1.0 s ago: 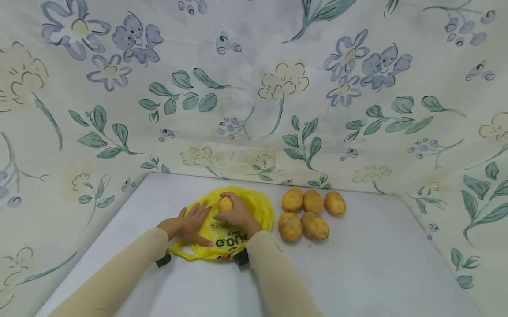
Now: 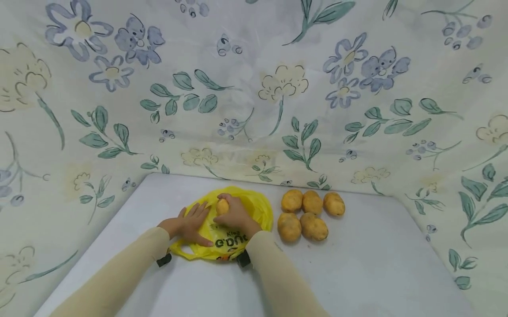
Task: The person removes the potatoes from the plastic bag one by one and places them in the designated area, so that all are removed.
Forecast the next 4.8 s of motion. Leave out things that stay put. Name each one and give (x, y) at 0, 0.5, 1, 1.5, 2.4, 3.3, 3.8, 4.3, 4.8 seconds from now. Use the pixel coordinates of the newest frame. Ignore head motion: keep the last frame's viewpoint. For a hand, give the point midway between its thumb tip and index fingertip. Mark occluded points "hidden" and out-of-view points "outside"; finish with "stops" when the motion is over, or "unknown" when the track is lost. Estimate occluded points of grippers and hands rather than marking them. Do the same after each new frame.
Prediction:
yellow-brown potato: (223, 207) (216, 214) (216, 213) (209, 217) (225, 229) (280, 214) (304, 203) (329, 197) (341, 205)
right hand: (204, 206) (200, 214) (198, 214) (189, 218) (201, 233) (255, 215) (279, 204) (304, 195) (319, 200)

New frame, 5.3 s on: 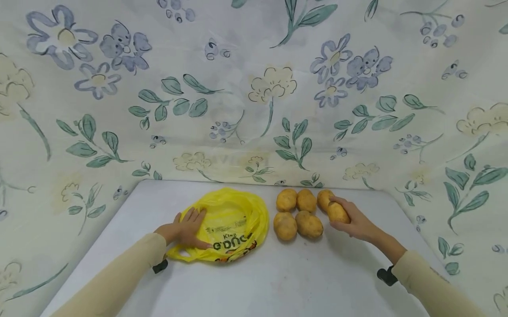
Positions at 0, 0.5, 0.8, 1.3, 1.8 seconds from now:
yellow-brown potato: (338, 214) (334, 222) stops
right hand: (316, 210) (312, 218) (313, 223) stops

